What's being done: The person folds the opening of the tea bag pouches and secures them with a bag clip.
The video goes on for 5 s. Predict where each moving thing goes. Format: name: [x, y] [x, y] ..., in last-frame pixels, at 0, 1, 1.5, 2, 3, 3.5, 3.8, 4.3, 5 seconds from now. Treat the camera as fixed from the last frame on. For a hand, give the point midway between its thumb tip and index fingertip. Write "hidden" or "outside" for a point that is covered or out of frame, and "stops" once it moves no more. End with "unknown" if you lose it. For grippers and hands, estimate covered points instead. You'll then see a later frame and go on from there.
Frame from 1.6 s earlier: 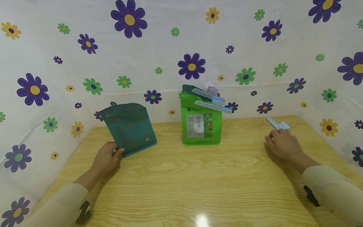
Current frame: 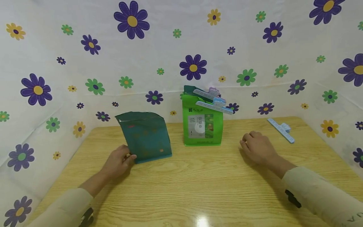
dark teal tea pouch: [145, 137] [162, 144] [168, 145] [176, 144] [187, 143] [195, 142] [199, 141] [205, 139] [207, 136]
left hand: [131, 155] [146, 159] [152, 157] [160, 157] [168, 159] [175, 158] [178, 157] [181, 155] [183, 151]
right hand: [233, 140] [223, 143] [219, 146] [216, 148] [209, 151] [211, 151] [214, 150] [219, 149] [220, 146]

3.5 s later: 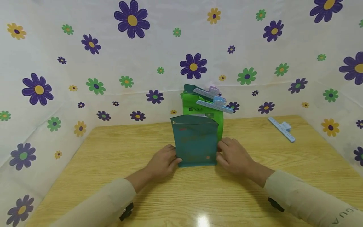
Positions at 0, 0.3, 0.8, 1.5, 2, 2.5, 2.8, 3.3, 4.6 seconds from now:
dark teal tea pouch: [196, 141] [200, 140] [205, 138] stops
left hand: [175, 157] [178, 156] [182, 154] [183, 150] [180, 123] [196, 109] [206, 112] [206, 115] [204, 117]
right hand: [211, 150] [214, 149] [219, 148] [220, 145] [223, 129] [215, 118] [215, 120] [214, 118] [269, 126]

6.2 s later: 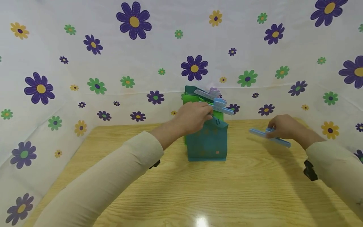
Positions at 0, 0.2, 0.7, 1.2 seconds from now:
light blue bag clip: [270, 136] [261, 133] [250, 128] [245, 129]
right hand: [256, 132] [249, 129] [241, 125] [237, 126]

